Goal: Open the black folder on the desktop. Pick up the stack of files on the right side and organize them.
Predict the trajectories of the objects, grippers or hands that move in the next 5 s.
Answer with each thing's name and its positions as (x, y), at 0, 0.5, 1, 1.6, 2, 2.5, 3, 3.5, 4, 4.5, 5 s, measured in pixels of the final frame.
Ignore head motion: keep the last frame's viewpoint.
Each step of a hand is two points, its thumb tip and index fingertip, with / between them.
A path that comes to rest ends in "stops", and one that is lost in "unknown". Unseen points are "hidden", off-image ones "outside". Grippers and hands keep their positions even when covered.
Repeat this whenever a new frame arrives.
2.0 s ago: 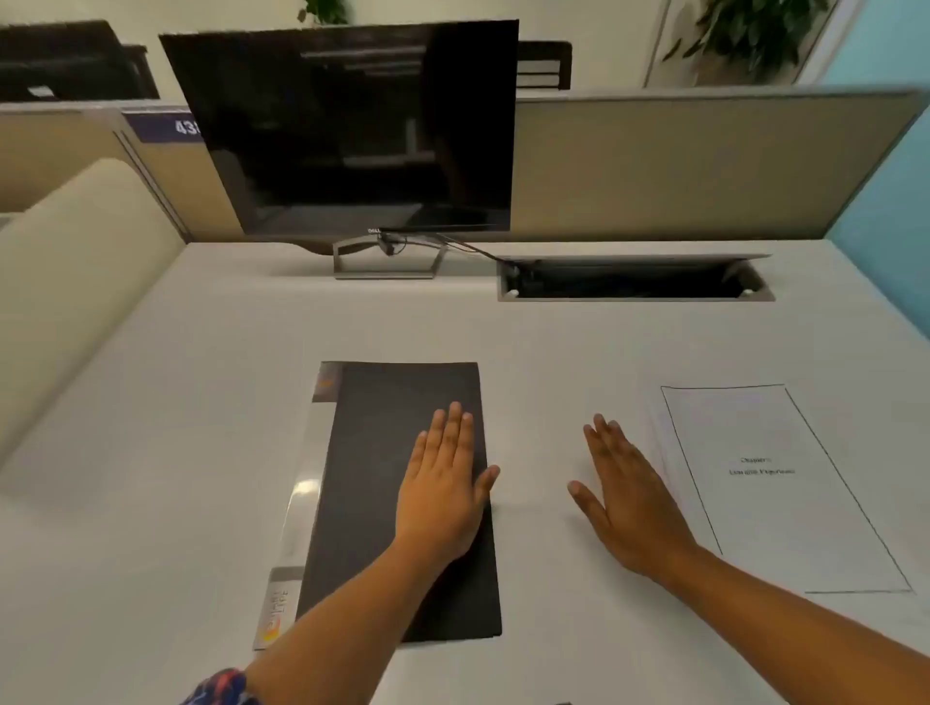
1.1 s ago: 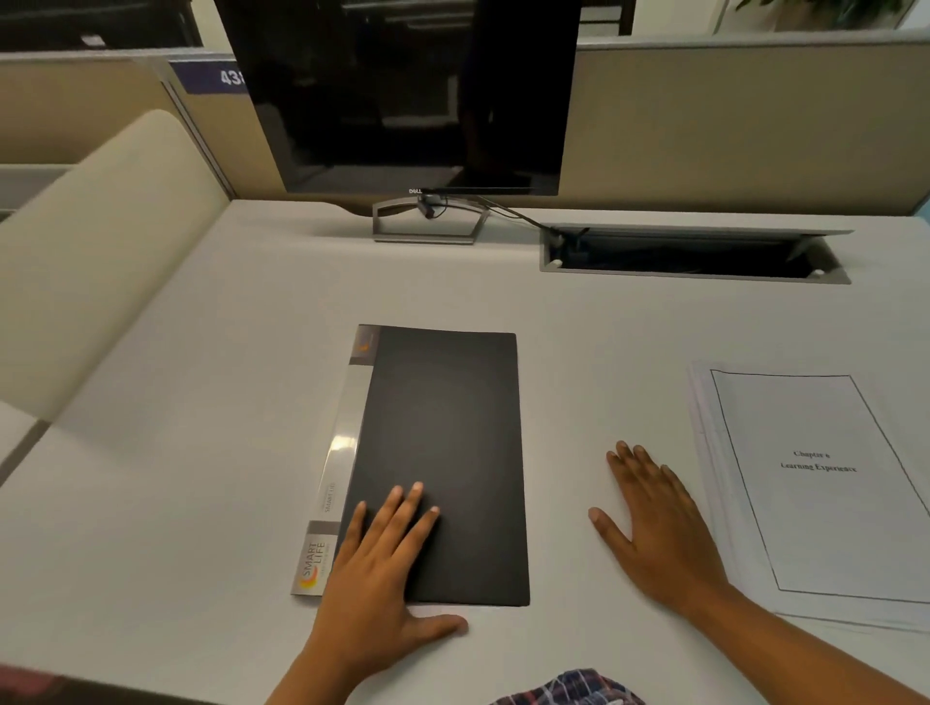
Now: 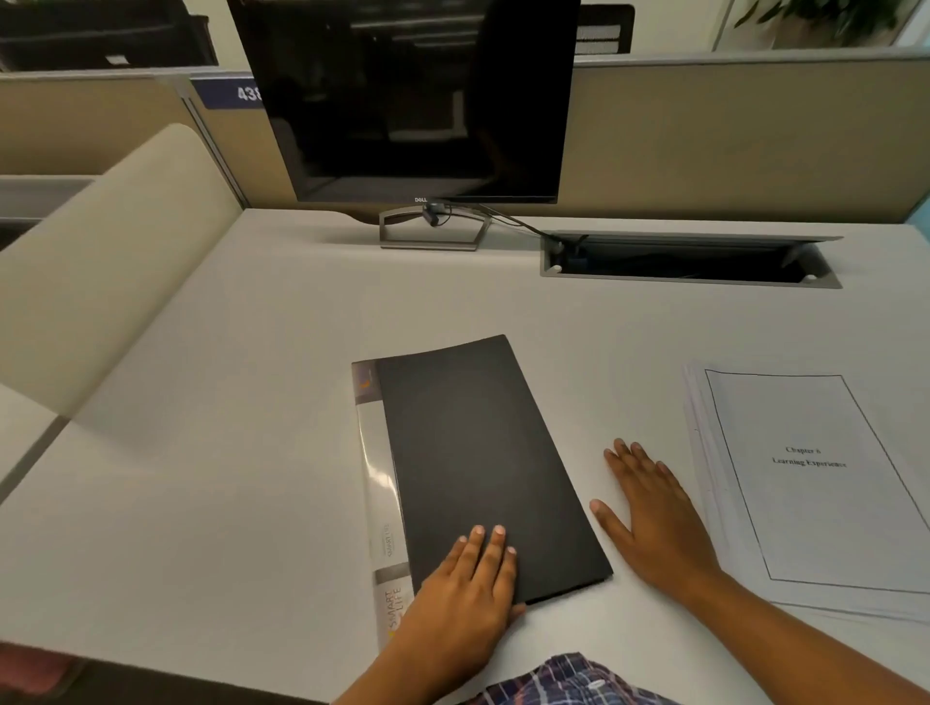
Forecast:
black folder: (468, 477) (509, 475) (479, 488) (454, 482) stops
stack of white printed papers: (811, 477) (811, 477) (811, 477) (811, 477) (811, 477) (811, 477) (811, 477) (811, 477) (787, 472) (742, 484) (606, 389)
left hand: (520, 590)/(492, 571) (415, 502)/(415, 469) (350, 571)/(240, 561) (486, 497)/(466, 434) (485, 467)/(481, 436) (484, 403)/(474, 402) (560, 432)/(546, 411) (741, 487)/(680, 454) (740, 479)/(724, 471) (667, 497)/(674, 474) (546, 429)/(557, 422)
right hand: (598, 500)/(612, 446) (577, 487)/(586, 433) (560, 505)/(567, 449) (538, 500)/(542, 444) (538, 499)/(542, 445) (538, 499)/(541, 445) (633, 446)/(640, 418) (902, 520)/outside (871, 541)/(896, 519) (830, 508)/(799, 497) (699, 451)/(691, 419)

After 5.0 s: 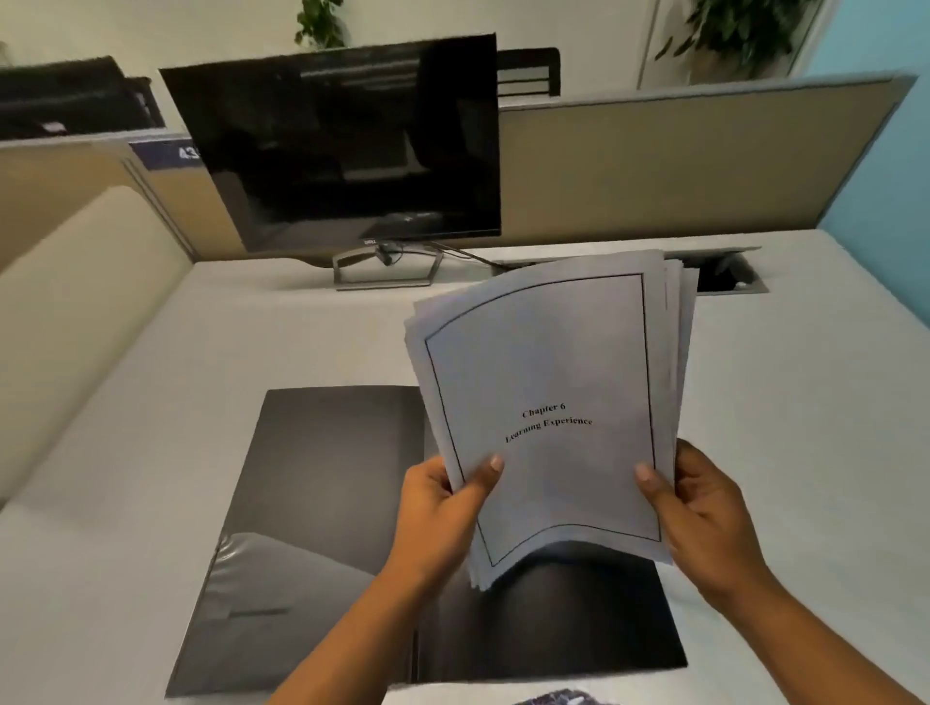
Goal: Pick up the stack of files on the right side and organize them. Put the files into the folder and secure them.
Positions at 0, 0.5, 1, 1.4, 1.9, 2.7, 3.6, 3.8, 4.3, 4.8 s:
stack of white printed papers: (552, 414) (560, 451) (567, 442) (559, 471) (561, 497) (545, 503) (541, 496) stops
left hand: (497, 460)/(508, 452) (506, 457)/(505, 446) (502, 452)/(508, 443) (489, 439)/(492, 465) (427, 487)/(421, 466) (463, 525)/(448, 479) (527, 648)/(521, 568) (593, 636)/(600, 564) (620, 623)/(617, 579) (622, 632)/(637, 581)
right hand: (641, 466)/(632, 436) (598, 467)/(607, 430) (598, 471)/(610, 437) (623, 471)/(609, 452) (612, 494)/(602, 486) (594, 484)/(614, 464) (619, 485)/(623, 454) (600, 420)/(586, 401) (560, 400)/(539, 384) (504, 409)/(478, 392)

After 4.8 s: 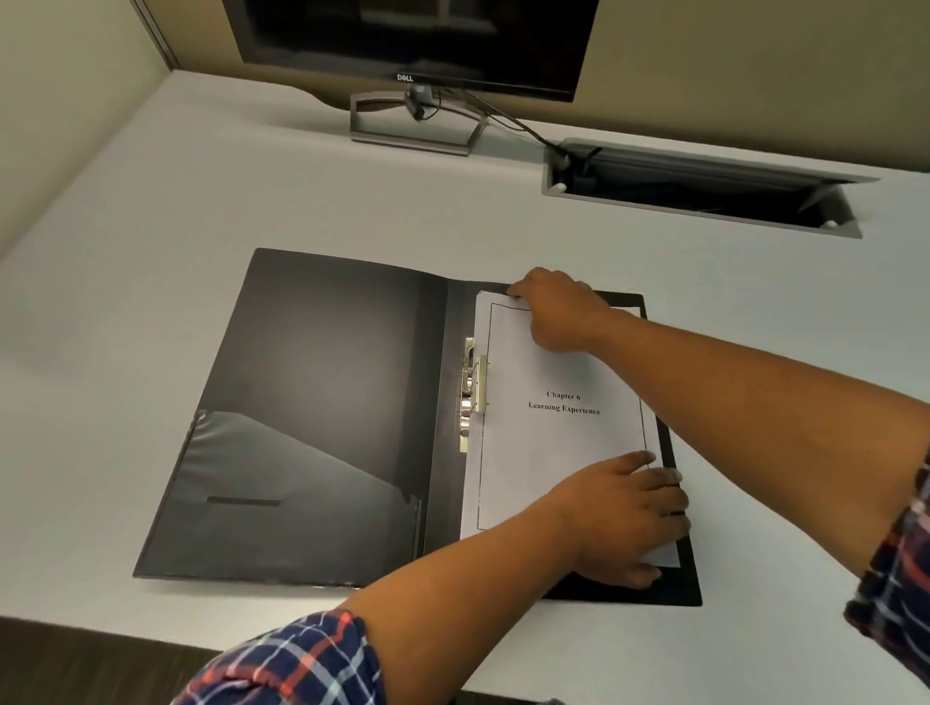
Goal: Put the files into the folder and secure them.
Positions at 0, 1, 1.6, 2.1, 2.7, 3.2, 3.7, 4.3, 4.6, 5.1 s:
left hand: (633, 568)/(656, 521) (510, 308)/(500, 276) (487, 304)/(481, 292) (414, 340)/(453, 329) (449, 354)/(467, 344) (456, 392)/(450, 407) (463, 431)/(421, 441) (466, 438)/(421, 455) (460, 440)/(424, 459) (148, 403)/(143, 428)
right hand: (542, 318)/(513, 294) (635, 429)/(645, 391) (633, 466)/(652, 431) (644, 432)/(647, 401) (645, 442)/(647, 405) (646, 442)/(649, 407) (647, 445)/(649, 408) (647, 449)/(649, 411) (646, 452)/(649, 412) (656, 456)/(647, 427)

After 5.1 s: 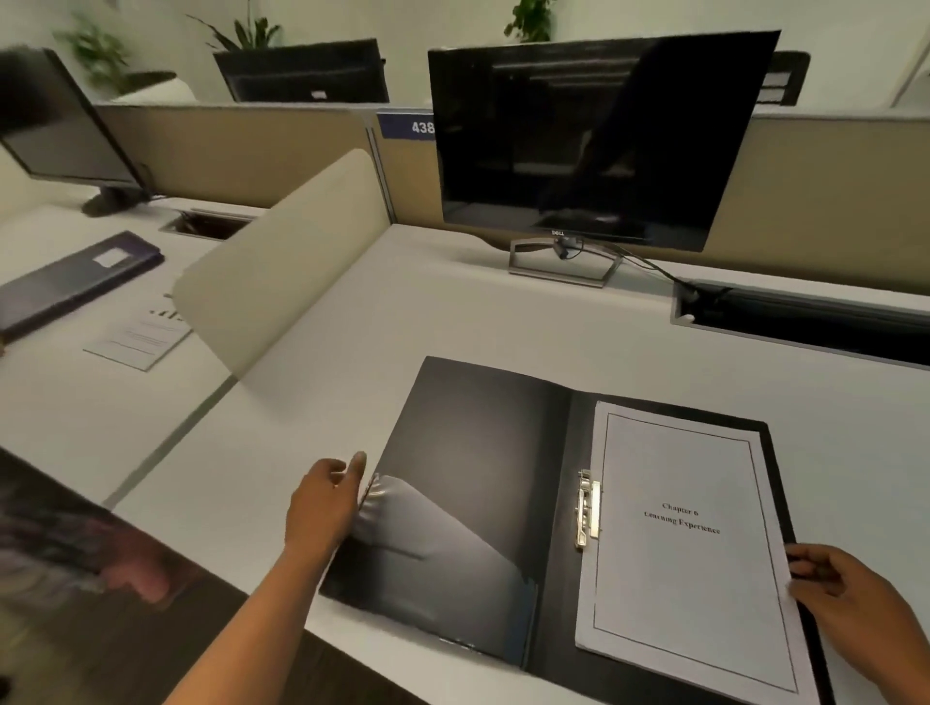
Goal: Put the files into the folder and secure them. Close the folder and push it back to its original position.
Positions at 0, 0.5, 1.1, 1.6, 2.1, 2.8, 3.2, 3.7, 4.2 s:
black folder: (567, 516) (600, 520) (731, 566) (689, 564) (679, 495) (569, 373) (562, 368) (561, 353) (561, 356)
left hand: (360, 452)/(346, 470) (362, 387)/(463, 411) (629, 502)/(621, 508) (590, 539)/(563, 527) (624, 493)/(602, 478) (523, 358)/(492, 334) (557, 415)/(532, 396) (569, 417)/(533, 389) (570, 417)/(538, 401)
right hand: (793, 598)/(782, 563) (757, 510)/(742, 494) (861, 604)/(866, 550) (801, 655)/(811, 620) (784, 563)/(768, 551) (637, 380)/(650, 399) (628, 426)/(632, 411) (609, 438)/(617, 405) (632, 450)/(641, 412)

